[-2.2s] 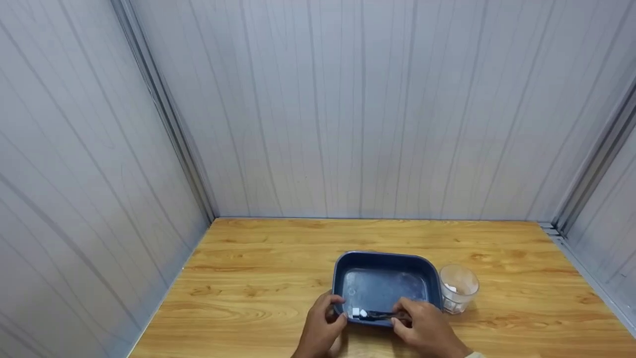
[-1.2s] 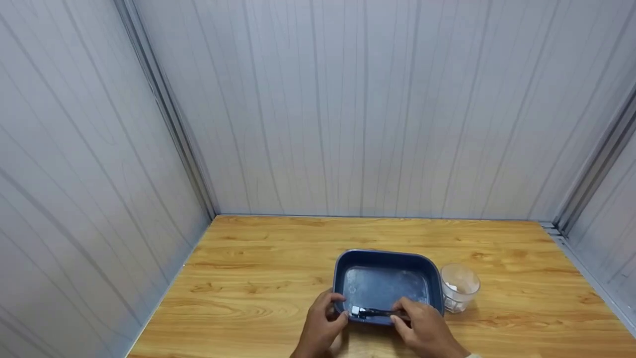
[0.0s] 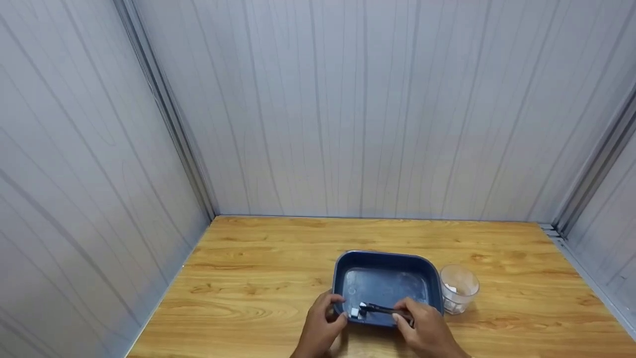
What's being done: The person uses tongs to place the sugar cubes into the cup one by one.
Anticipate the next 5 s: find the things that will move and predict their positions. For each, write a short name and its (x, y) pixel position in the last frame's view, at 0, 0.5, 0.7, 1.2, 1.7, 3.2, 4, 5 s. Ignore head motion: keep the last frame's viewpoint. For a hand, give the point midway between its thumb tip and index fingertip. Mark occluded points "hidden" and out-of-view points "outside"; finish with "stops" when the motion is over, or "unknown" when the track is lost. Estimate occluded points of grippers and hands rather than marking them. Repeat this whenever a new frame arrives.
metal tongs: (388, 310) (389, 310) (390, 309) (394, 307) (399, 304) (420, 293) (428, 288) (438, 289)
white sugar cube: (364, 305) (365, 303) (367, 302) (369, 299) (375, 295) (394, 280) (401, 274) (412, 273)
right hand: (390, 311) (393, 311) (395, 311) (399, 309) (404, 308) (426, 298) (434, 294) (444, 294)

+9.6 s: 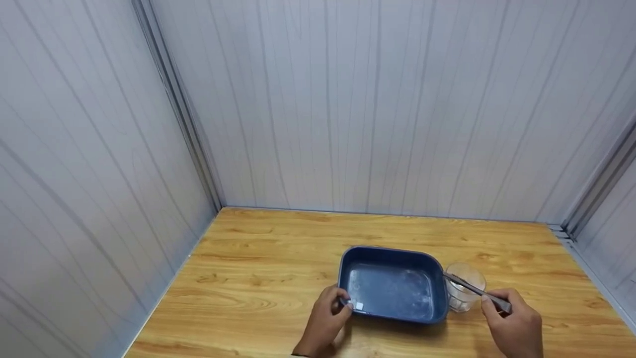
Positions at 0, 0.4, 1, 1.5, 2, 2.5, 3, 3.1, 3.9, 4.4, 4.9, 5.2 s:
metal tongs: (477, 291) (472, 290) (471, 290) (441, 301) (417, 312) (408, 311) (402, 311) (399, 310) (388, 307) (382, 308) (384, 303) (388, 301)
white sugar cube: (359, 306) (359, 306) (359, 306) (359, 306) (359, 306) (359, 306) (359, 306) (359, 306) (359, 306) (359, 305) (360, 298) (362, 293)
right hand: (482, 293) (479, 293) (478, 295) (448, 305) (424, 315) (413, 314) (406, 312) (404, 312) (390, 310) (386, 310) (390, 307) (393, 305)

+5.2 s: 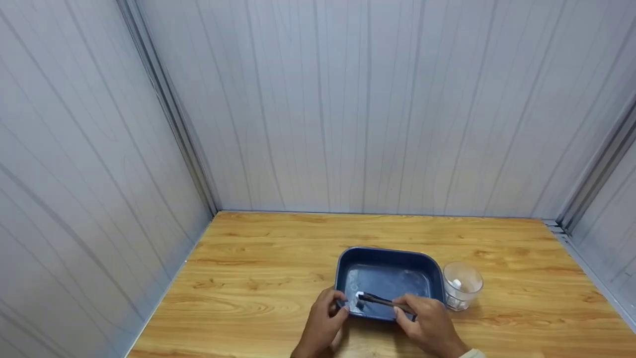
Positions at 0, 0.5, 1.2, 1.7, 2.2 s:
metal tongs: (386, 302) (399, 299) (417, 293) (426, 293) (436, 290)
white sugar cube: (360, 294) (372, 290) (389, 281) (397, 280) (406, 275)
right hand: (391, 306) (405, 303) (424, 298) (433, 297) (442, 295)

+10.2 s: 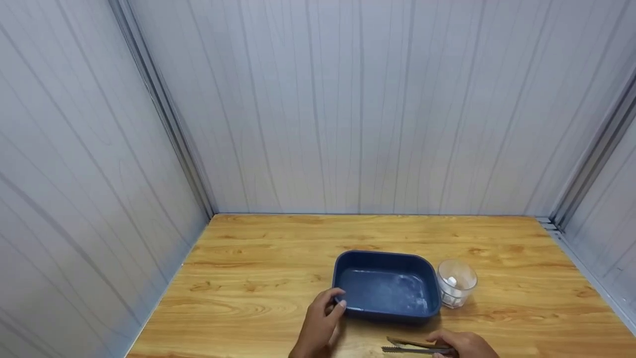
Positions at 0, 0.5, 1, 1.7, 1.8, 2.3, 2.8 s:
metal tongs: (415, 347) (409, 348) (401, 347) (393, 348) stops
right hand: (426, 347) (426, 355) (425, 356) (420, 356) (420, 355) (421, 356) (440, 337)

